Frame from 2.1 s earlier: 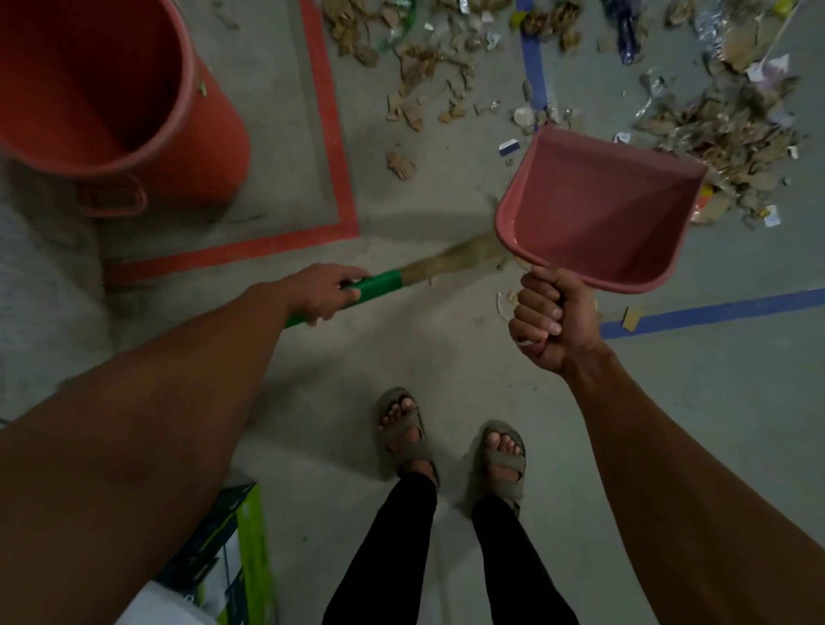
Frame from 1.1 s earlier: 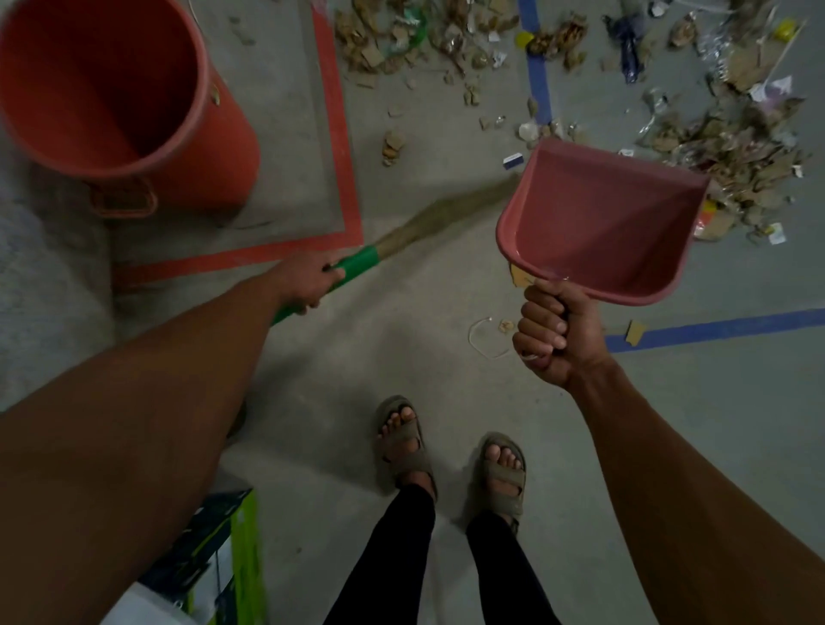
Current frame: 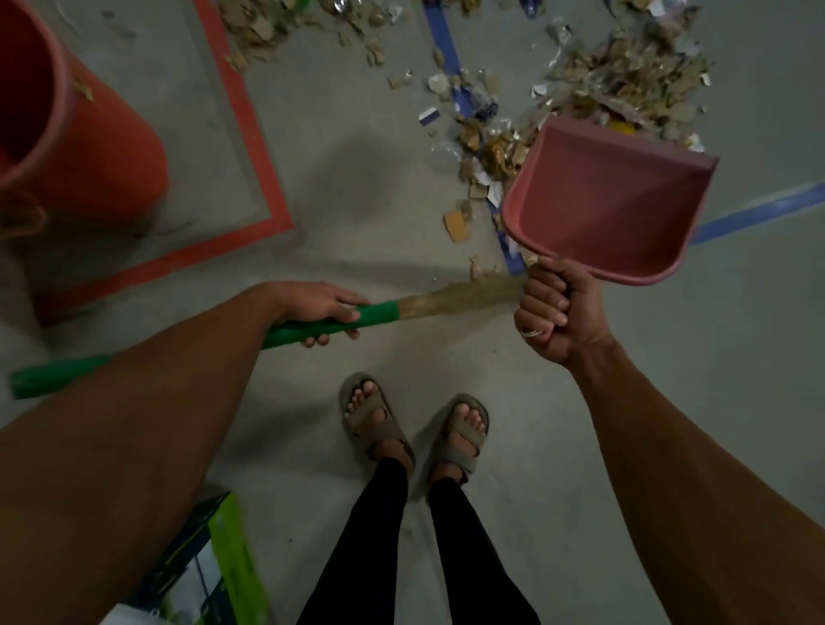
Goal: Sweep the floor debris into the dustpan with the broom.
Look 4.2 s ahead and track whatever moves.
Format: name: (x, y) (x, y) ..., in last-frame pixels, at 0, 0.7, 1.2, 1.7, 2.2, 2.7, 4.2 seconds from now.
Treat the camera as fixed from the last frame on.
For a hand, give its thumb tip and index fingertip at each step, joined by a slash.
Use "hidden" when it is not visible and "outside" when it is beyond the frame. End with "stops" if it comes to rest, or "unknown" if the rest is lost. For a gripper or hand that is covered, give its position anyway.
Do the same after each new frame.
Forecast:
grass broom with green handle: (384, 312) (371, 200) (408, 284) (359, 198) (347, 213) (326, 179) (212, 47)
pink plastic dustpan: (607, 204) (639, 255) (647, 251) (610, 240) (555, 197) (502, 139) (404, 36)
left hand: (353, 316)/(370, 304) (357, 225)/(357, 203) (394, 296)/(397, 271) (349, 224)/(343, 198) (333, 228)/(337, 223) (302, 204)/(309, 177) (203, 69)/(211, 100)
right hand: (531, 266)/(560, 289) (561, 307)/(587, 332) (571, 308)/(597, 331) (542, 300)/(566, 323) (498, 266)/(525, 288) (447, 217)/(474, 237) (356, 121)/(377, 136)

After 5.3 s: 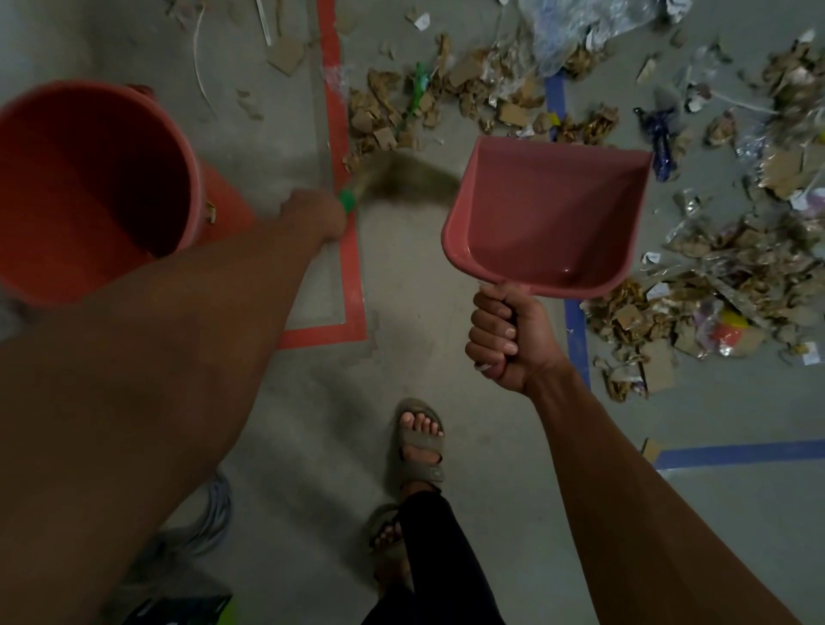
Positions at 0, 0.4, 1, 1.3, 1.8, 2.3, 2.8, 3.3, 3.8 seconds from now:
grass broom with green handle: (348, 200) (333, 153) (417, 227) (418, 176) (294, 190) (384, 155) (276, 182) (297, 139) (301, 151)
pink plastic dustpan: (548, 219) (564, 185) (553, 172) (567, 154) (515, 104) (492, 100) (436, 58) (426, 75) (424, 40)
green plastic scrap: (420, 85) (420, 85) (393, 59) outside outside outside outside stops
left hand: (337, 214)/(319, 218) (322, 174)/(314, 193) (418, 260)/(416, 252) (412, 211)/(402, 179) (309, 217)/(285, 208) (373, 186)/(371, 165) (298, 204)/(275, 202) (300, 171)/(290, 157) (305, 170)/(303, 171)
right hand: (480, 293)/(508, 316) (491, 266)/(522, 289) (489, 254)/(520, 273) (497, 237)/(526, 256) (448, 201)/(478, 221) (434, 188)/(460, 205) (386, 155)/(413, 169) (380, 169)/(406, 182) (377, 135)/(403, 148)

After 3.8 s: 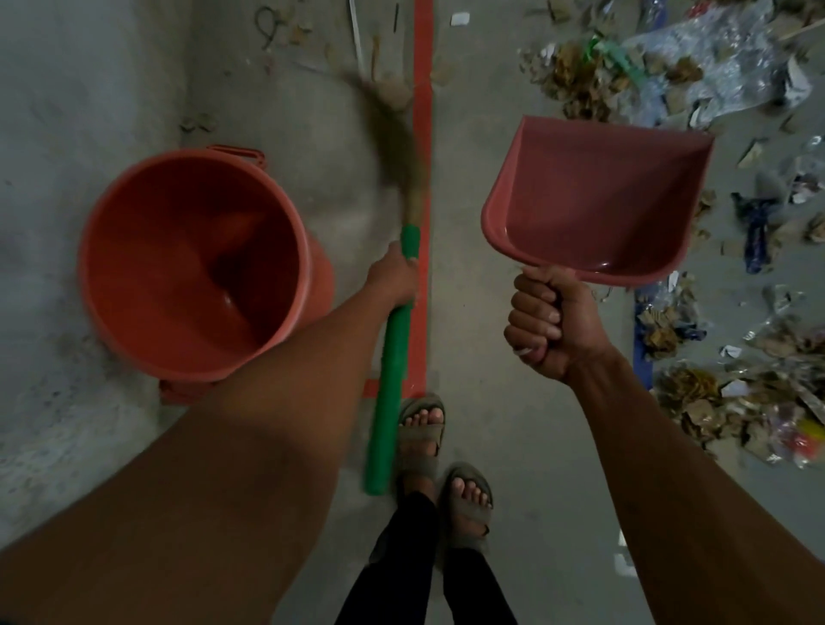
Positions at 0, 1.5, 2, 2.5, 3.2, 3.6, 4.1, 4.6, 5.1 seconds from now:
grass broom with green handle: (410, 240) (560, 278) (604, 375) (701, 457) (626, 373) (562, 404) (636, 403) (633, 384) (782, 623)
pink plastic dustpan: (597, 201) (797, 387) outside outside outside outside outside outside outside
left hand: (413, 261)/(407, 256) (547, 315)/(540, 278) (590, 394)/(584, 377) (669, 482)/(679, 443) (606, 407)/(595, 366) (538, 430)/(541, 390) (592, 429)/(616, 392) (619, 426)/(589, 390) outside/(752, 590)
right hand: (521, 276)/(552, 300) (682, 421)/(712, 461) (785, 546)/(814, 595) outside outside (762, 623)/outside (781, 608)/outside outside outside

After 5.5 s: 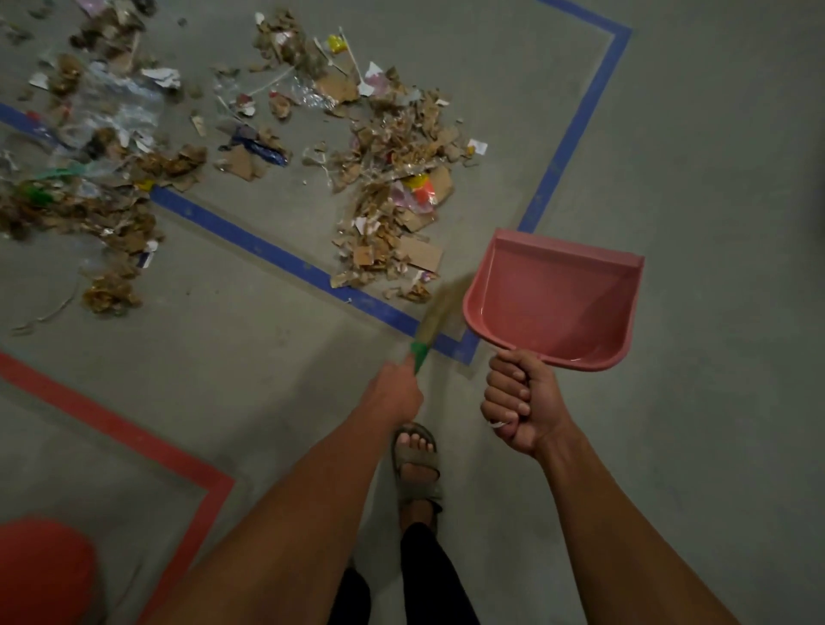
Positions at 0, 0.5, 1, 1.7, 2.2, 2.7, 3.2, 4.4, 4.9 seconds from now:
grass broom with green handle: (419, 350) (331, 296) (392, 355) (301, 330) (237, 352) (258, 352) (115, 345) (27, 377) (154, 355)
pink plastic dustpan: (554, 300) (557, 294) (509, 295) (423, 278) (392, 270) (360, 269) (301, 274) (182, 299) (226, 290)
pile of cardboard and paper scraps: (397, 161) (396, 144) (381, 158) (343, 169) (392, 132) stops
left hand: (412, 383)/(409, 353) (344, 337)/(319, 309) (384, 393)/(389, 354) (311, 376)/(293, 340) (248, 388)/(232, 354) (257, 390)/(247, 360) (135, 382)/(102, 354) (60, 409)/(19, 393) (167, 391)/(151, 356)
right hand: (495, 356)/(520, 379) (498, 350)/(525, 372) (455, 352)/(482, 372) (384, 334)/(410, 348) (365, 327)/(391, 338) (341, 329)/(366, 340) (289, 341)/(317, 347) (187, 368)/(214, 371) (225, 356)/(250, 361)

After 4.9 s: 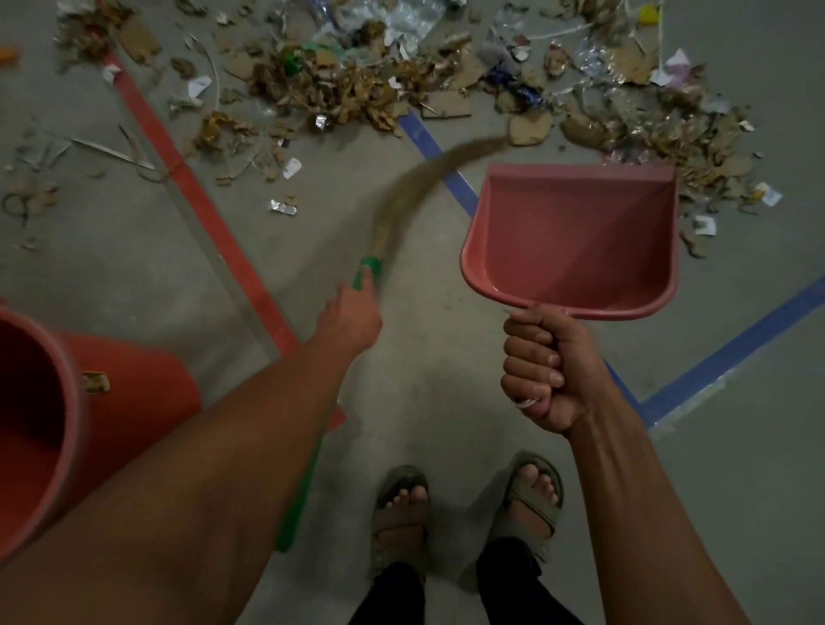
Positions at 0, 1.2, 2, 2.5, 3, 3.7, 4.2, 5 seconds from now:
grass broom with green handle: (370, 267) (625, 274) (591, 270) (445, 205) (587, 269) (465, 205) (541, 255) (286, 197)
pink plastic dustpan: (571, 241) outside outside (784, 273) (778, 278) (759, 266) (745, 264) (588, 207)
pile of cardboard and paper scraps: (677, 135) (729, 140) (758, 109) (753, 88) (681, 106) (649, 101) (632, 96) (632, 96)
red and yellow wrapper: hidden (718, 183) (644, 91) outside (393, 8) stops
left hand: (366, 310)/(364, 266) (616, 319)/(617, 276) (578, 313)/(578, 271) (456, 252)/(429, 215) (566, 310)/(577, 272) (473, 239)/(449, 211) (534, 292)/(532, 255) (310, 244)/(276, 212)
right hand: (511, 317)/(550, 340) (807, 377)/outside (735, 335)/(775, 369) (688, 327)/(726, 361) (681, 332)/(718, 364) (669, 323)/(704, 354) (656, 323)/(693, 353) (524, 285)/(560, 306)

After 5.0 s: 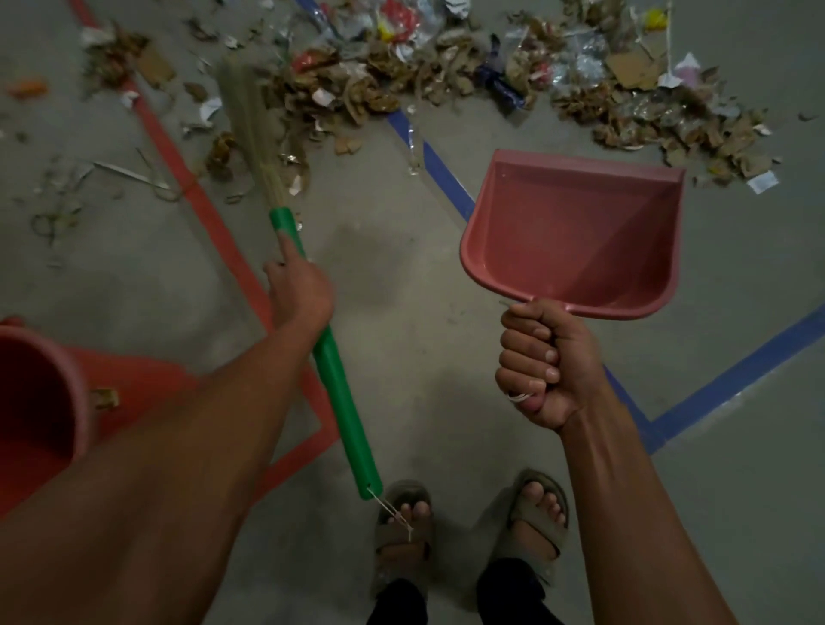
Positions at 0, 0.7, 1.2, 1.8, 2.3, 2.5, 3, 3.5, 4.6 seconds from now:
grass broom with green handle: (284, 220) (231, 300) (319, 248) (459, 234) (622, 195) (752, 169) outside (738, 84) (778, 109)
pink plastic dustpan: (574, 235) (456, 262) (535, 254) (760, 274) outside outside outside outside outside
pile of cardboard and paper scraps: (638, 110) (638, 110) (638, 110) (638, 110) (638, 110) (638, 110) (638, 110) (619, 70) (607, 40)
small yellow plastic piece: (655, 18) (655, 18) (655, 18) (655, 18) (655, 18) (655, 18) (655, 18) (655, 18) outside
left hand: (306, 265)/(274, 235) (251, 325)/(229, 313) (337, 298)/(307, 264) (469, 274)/(446, 242) (615, 257)/(592, 213) (729, 241)/(721, 184) outside (739, 136)/(715, 100) (768, 188)/(766, 127)
right hand: (511, 312)/(546, 335) (420, 343)/(453, 363) (481, 338)/(516, 359) (661, 343)/(698, 379) outside outside outside outside outside

